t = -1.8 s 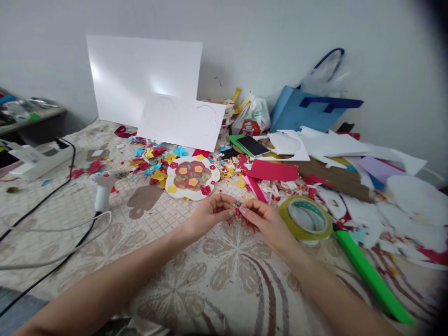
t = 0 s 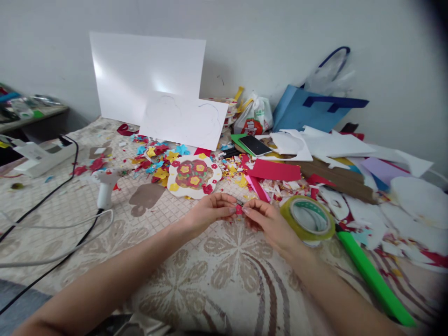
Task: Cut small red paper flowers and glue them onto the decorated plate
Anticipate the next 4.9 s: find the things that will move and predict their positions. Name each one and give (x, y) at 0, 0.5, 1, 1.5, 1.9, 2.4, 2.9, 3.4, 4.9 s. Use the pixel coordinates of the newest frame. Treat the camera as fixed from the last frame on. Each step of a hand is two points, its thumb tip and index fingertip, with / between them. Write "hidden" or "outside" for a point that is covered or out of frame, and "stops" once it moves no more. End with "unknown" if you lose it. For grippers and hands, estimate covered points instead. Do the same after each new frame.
small red paper flower: (239, 208) (211, 178) (209, 183) stops
small red paper piece: hidden (223, 205) (223, 205) (223, 205) (224, 205) (224, 204) (240, 215) (241, 213) (239, 207)
left hand: (238, 211)/(235, 203) (212, 181)/(211, 179) (209, 182)/(214, 180) (216, 205)/(219, 206) (218, 206)/(220, 207) (218, 207)/(222, 205) (238, 215)/(235, 215) (234, 219)/(241, 216) (237, 212)/(230, 204)
right hand: (244, 209)/(246, 213) (245, 206)/(246, 212) (246, 205)/(247, 212) (243, 207)/(245, 213) (243, 209)/(243, 214) (242, 209)/(242, 215) (242, 209)/(243, 205) (247, 205)/(248, 200) (240, 211)/(240, 211)

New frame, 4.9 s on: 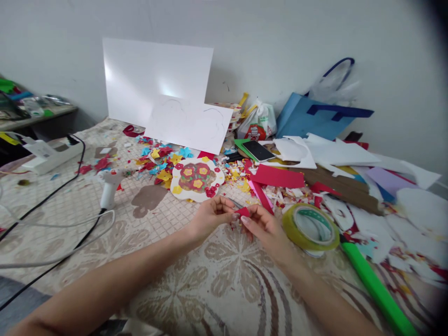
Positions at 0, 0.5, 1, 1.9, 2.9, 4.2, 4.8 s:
gold-handled scissors: (241, 206) (241, 206) (241, 206) (241, 206) (251, 215) (264, 204) (253, 214)
small red paper piece: (242, 213) (244, 211) (246, 212) (246, 213) (241, 210) (241, 215) (236, 196)
left hand: (240, 217)/(233, 209) (240, 215)/(235, 208) (241, 219)/(235, 209) (240, 215)/(235, 210) (238, 211)/(232, 206) (245, 221)/(239, 225) (232, 197)/(230, 203)
right hand: (243, 217)/(243, 217) (244, 216)/(245, 220) (244, 216)/(243, 219) (242, 217)/(241, 222) (256, 218)/(257, 217) (248, 213)/(253, 221) (251, 217)/(245, 226)

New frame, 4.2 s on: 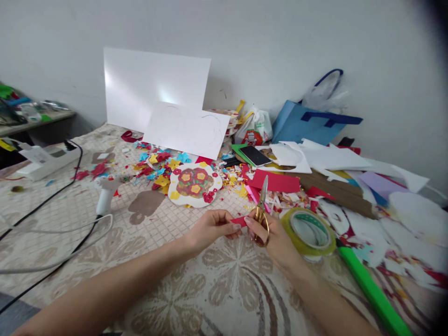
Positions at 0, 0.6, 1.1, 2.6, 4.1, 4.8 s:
gold-handled scissors: (261, 209) (250, 219) (241, 228) (239, 229) (242, 211) (242, 211)
small red paper piece: (239, 221) (234, 202) (231, 202) (229, 205) (239, 225) (239, 227)
left hand: (243, 226)/(237, 230) (229, 203)/(227, 208) (229, 204)/(226, 208) (230, 205)/(226, 209) (239, 221)/(235, 226) unknown
right hand: (246, 219)/(251, 227) (248, 223)/(242, 232) (239, 234)/(241, 247) (238, 234)/(242, 251) (243, 226)/(240, 229) (243, 225)/(242, 229)

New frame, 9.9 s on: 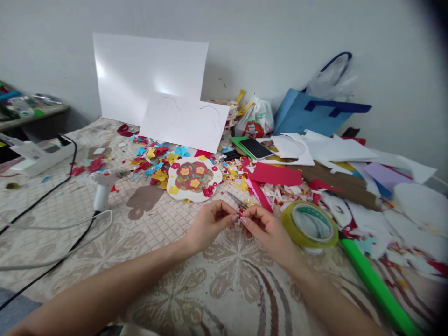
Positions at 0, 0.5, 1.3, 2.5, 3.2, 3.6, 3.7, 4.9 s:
small red paper piece: (239, 216) (240, 215) (239, 216) (238, 214) (238, 219) (239, 218) (239, 220) (232, 207)
left hand: (240, 217)/(235, 217) (240, 216)/(232, 213) (241, 218)/(233, 212) (238, 209)/(238, 222) (239, 216)/(235, 221) (240, 219)/(236, 223) (242, 222)/(237, 223) (235, 208)/(231, 209)

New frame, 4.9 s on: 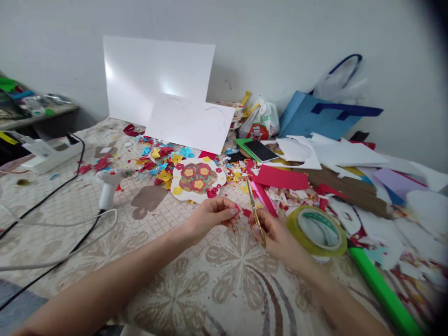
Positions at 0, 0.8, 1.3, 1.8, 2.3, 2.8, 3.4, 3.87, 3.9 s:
gold-handled scissors: (255, 212) (248, 225) (248, 226) (248, 225) (248, 225) (256, 216) (249, 207) stops
small red paper piece: (237, 210) (234, 207) (233, 206) (232, 206) (232, 205) (231, 206) (240, 219) (245, 224) (245, 224)
left hand: (240, 211)/(235, 212) (237, 205)/(231, 209) (237, 207)/(232, 209) (237, 208)/(232, 209) (236, 207)/(231, 209) (236, 206)/(230, 209) (243, 219)/(238, 218) (248, 226)/(243, 229) (248, 226)/(244, 230)
right hand: (249, 226)/(252, 226) (257, 234)/(251, 246) (258, 234)/(253, 247) (257, 234)/(254, 246) (253, 233)/(256, 247) (249, 224)/(259, 235) (254, 220)/(249, 219) (250, 226)/(248, 226) (250, 226)/(248, 226)

